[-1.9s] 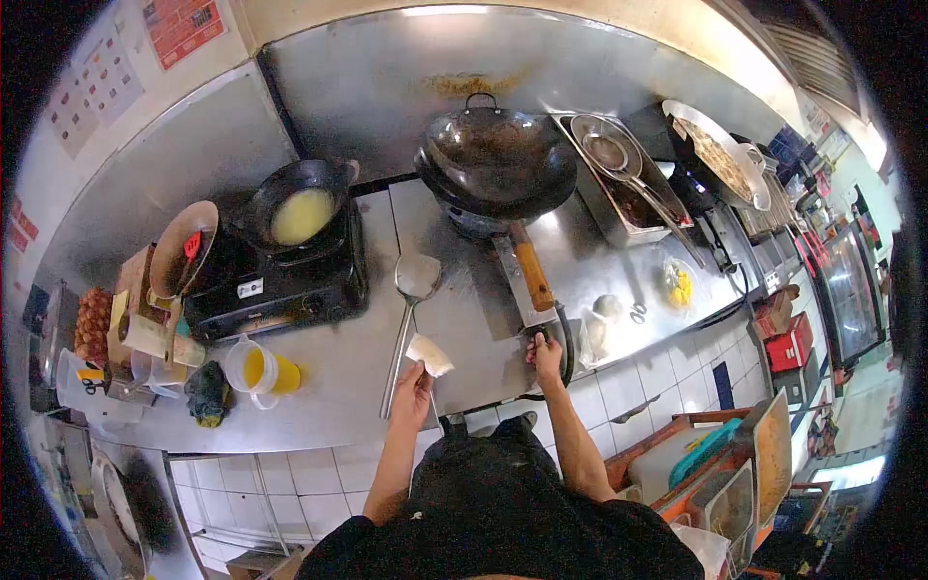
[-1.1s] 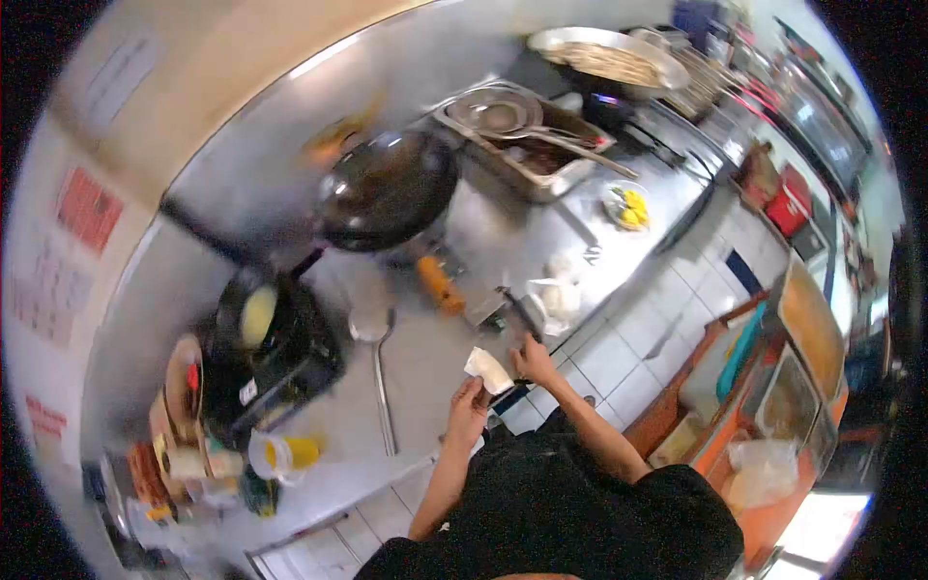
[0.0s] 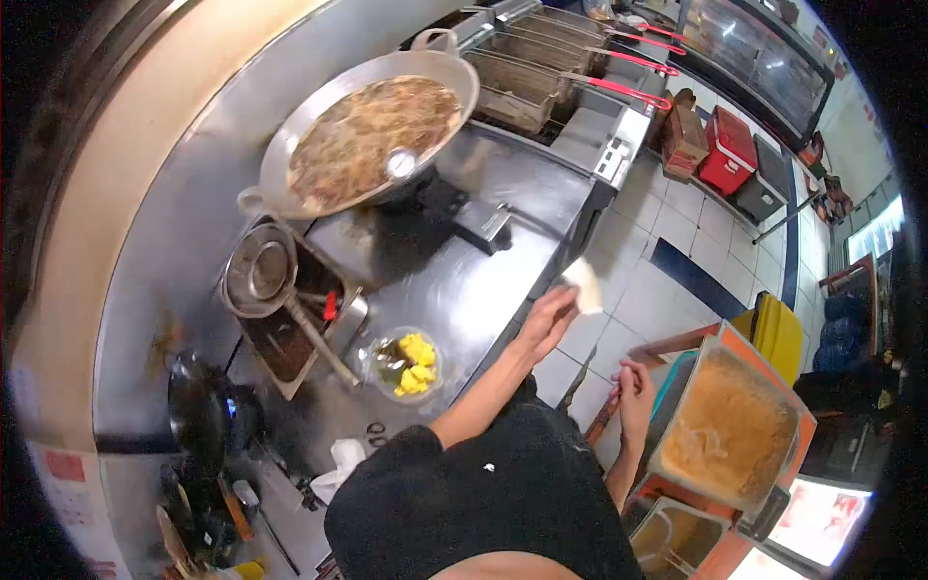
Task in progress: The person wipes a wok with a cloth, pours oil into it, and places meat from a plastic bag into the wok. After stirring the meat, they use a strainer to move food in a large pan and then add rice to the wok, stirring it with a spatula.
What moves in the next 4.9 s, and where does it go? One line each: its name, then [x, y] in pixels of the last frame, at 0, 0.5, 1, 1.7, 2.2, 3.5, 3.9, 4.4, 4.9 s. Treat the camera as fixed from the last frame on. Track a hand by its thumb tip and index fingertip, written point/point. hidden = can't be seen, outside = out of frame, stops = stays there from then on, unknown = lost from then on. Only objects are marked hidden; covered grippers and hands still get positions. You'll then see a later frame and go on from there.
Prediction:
folded white paper tissue: [583, 286] [716, 213] [756, 177] [796, 215] [799, 268] hidden hidden hidden hidden
left hand: [570, 291]/[577, 285] [710, 207]/[711, 211] [751, 169]/[751, 175] [796, 211]/[795, 216] [801, 267]/[799, 269] [647, 277]/[636, 277] [529, 451]/[520, 445] outside outside
right hand: [626, 368]/[620, 364] [756, 282]/[751, 280] [783, 264]/[780, 269] [717, 257]/[712, 257] [734, 251]/[728, 252] [608, 279]/[606, 283] [522, 410]/[521, 410] [413, 557]/[415, 553] outside

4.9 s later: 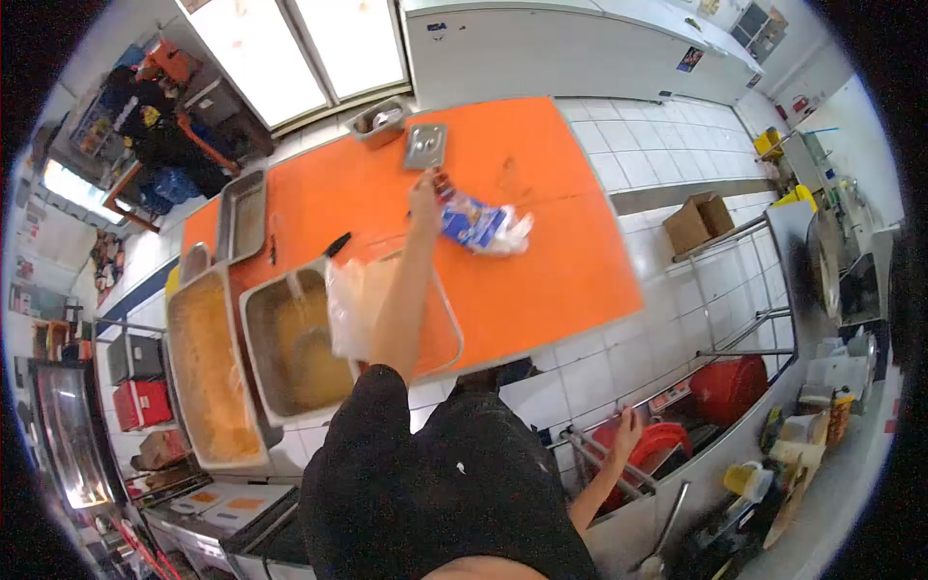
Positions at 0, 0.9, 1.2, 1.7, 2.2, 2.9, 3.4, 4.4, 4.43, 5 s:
small steel container with plastic bag of meat: [380, 122] [451, 129] [631, 284] [718, 485] [717, 498] stops
left hand: [432, 164]/[441, 167] [461, 154]/[461, 161] [616, 280]/[611, 286] [728, 477]/[722, 470] [728, 489]/[718, 485] [706, 468]/[694, 465] [680, 483]/[672, 480] [665, 504]/[658, 500] stops
right hand: [629, 408]/[625, 404] [634, 419]/[631, 423] [626, 461]/[621, 462] [616, 571]/[617, 559] outside outside outside outside outside outside

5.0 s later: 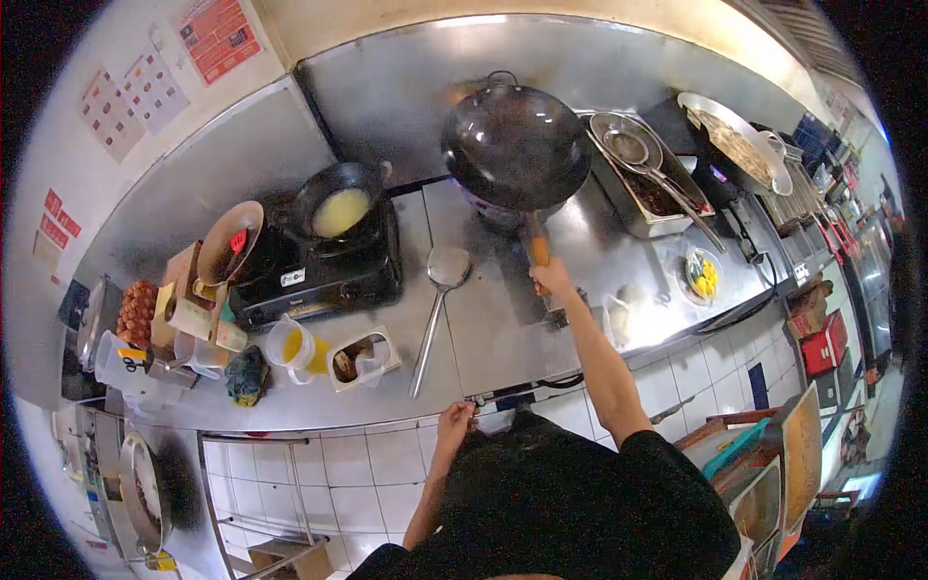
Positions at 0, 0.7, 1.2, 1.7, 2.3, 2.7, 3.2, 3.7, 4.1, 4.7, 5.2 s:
black wok with wooden handle: [516, 146] [496, 151] [493, 158] [510, 167] [521, 162] [515, 159] [516, 159] [517, 157] [515, 156] [509, 154] [507, 159]
left hand: [470, 407]/[473, 408] [475, 414]/[478, 414] [481, 405]/[484, 406] [485, 392]/[488, 394] [492, 389]/[494, 390] [492, 389]/[494, 390] [499, 386]/[500, 388] [501, 395]/[501, 398] [493, 411]/[493, 414] [445, 475]/[443, 471] [446, 456]/[450, 448]
right hand: [532, 272]/[536, 275] [548, 278]/[553, 274] [567, 257]/[572, 254] [599, 223]/[602, 225] [572, 246]/[579, 249] [536, 251]/[543, 257] [527, 256]/[534, 262] [531, 259]/[536, 262] [528, 262]/[534, 265] [511, 263]/[519, 263] [524, 260]/[529, 259]

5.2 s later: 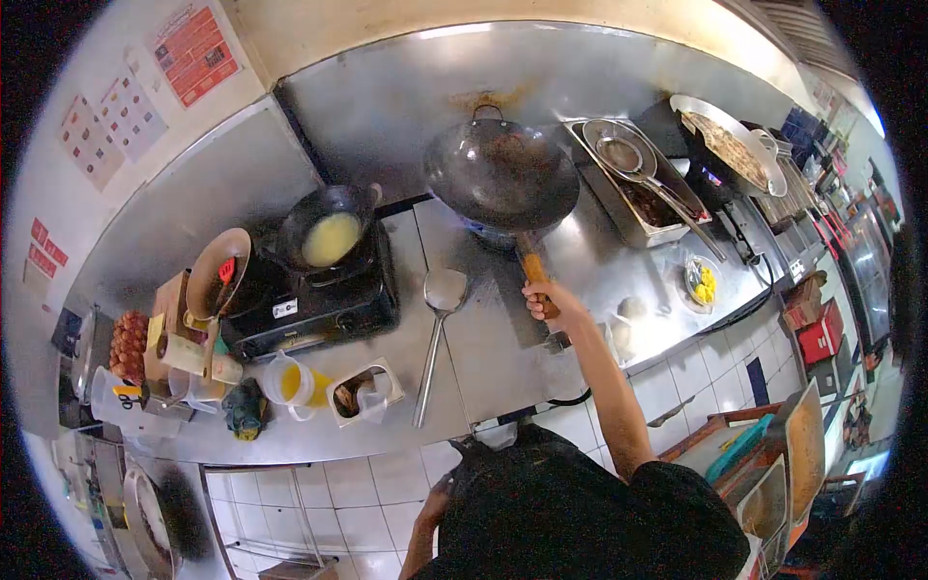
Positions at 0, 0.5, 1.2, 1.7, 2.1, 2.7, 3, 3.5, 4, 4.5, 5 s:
folded white paper tissue: hidden hidden [466, 484] [508, 428] [499, 377] [473, 390] [467, 388] [488, 365] [552, 288] [500, 140] [523, 196]
left hand: [454, 483]/[458, 474] [482, 463]/[482, 462] [452, 478]/[454, 492] [486, 424]/[479, 428] [492, 373]/[462, 351] [453, 383]/[462, 385] [447, 381]/[452, 368] [460, 368]/[477, 367] [540, 292]/[547, 280] [500, 150]/[495, 151] [523, 194]/[525, 192]
right hand: [527, 288]/[532, 287] [533, 275]/[525, 287] [564, 342]/[562, 345] [570, 341]/[569, 340] [533, 367]/[520, 374] [494, 379]/[489, 370] [476, 380]/[484, 361] [514, 372]/[508, 362] [561, 300]/[564, 285] [552, 279]/[531, 286] [535, 285]/[524, 283]

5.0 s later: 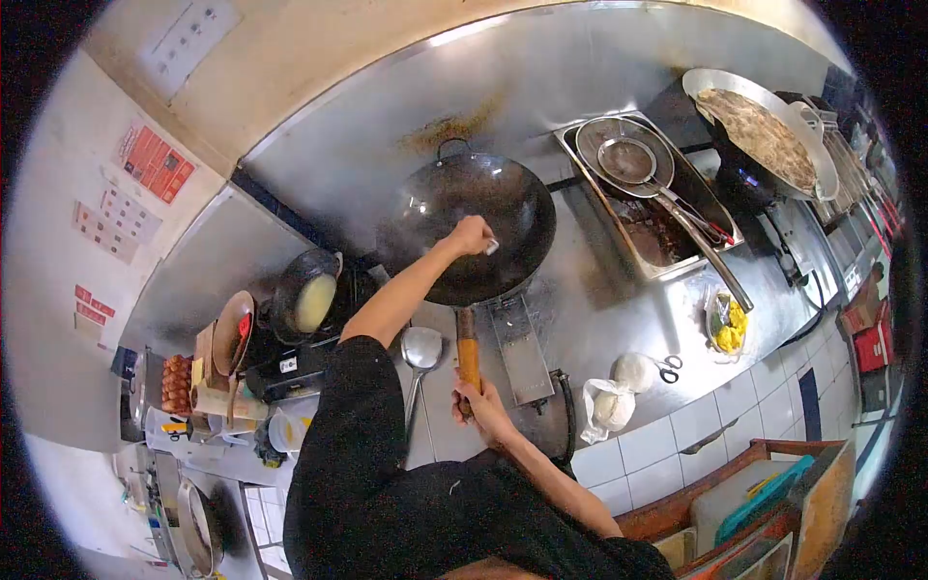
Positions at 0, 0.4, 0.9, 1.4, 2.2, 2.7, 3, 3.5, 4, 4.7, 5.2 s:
folded white paper tissue: [490, 245] [463, 222] [490, 266] [448, 261] [463, 266] [478, 275] [488, 281] [455, 282] [424, 282] [414, 201] [470, 173]
left hand: [488, 244]/[493, 240] [462, 216]/[464, 214] [479, 261]/[485, 255] [448, 253]/[449, 247] [458, 258]/[460, 255] [448, 226]/[443, 223] [481, 273]/[483, 269] [411, 251]/[411, 245] [422, 272]/[427, 262] [439, 212]/[439, 213] [469, 176]/[469, 175]
right hand: [458, 383]/[455, 374] [465, 382]/[462, 373] [470, 383]/[468, 373] stops

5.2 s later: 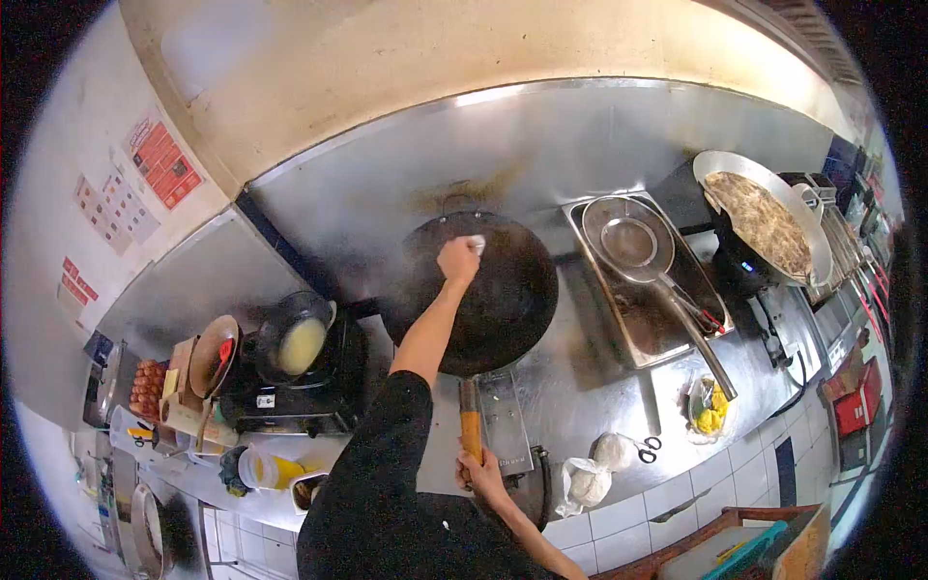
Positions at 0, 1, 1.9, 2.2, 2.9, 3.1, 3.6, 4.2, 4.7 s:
black wok with wooden handle: [470, 293] [469, 294] [462, 300] [449, 328] [420, 330] [420, 330] [420, 330] [431, 321] [440, 321]
folded white paper tissue: [477, 244] [505, 351] [460, 356] [403, 310] [333, 442] [366, 452] [346, 444] stops
clear plastic jug of oil: [270, 470] [270, 470] [270, 470] [270, 470] [270, 470] [270, 470] [270, 470] [270, 470] [222, 461]
left hand: [476, 246]/[475, 245] [498, 351]/[503, 346] [450, 359]/[457, 350] [365, 341]/[365, 330] [310, 470]/[314, 469] [348, 472]/[351, 472] [348, 506]/[353, 498] [246, 478]/[254, 479] [204, 465]/[207, 465]
right hand: [461, 453]/[459, 444] [460, 455]/[459, 444] [457, 454]/[455, 448] [439, 469]/[437, 466] [467, 510]/[461, 503] [464, 532]/[464, 525] [469, 528]/[468, 525] [452, 435]/[441, 431] [429, 437]/[429, 443]

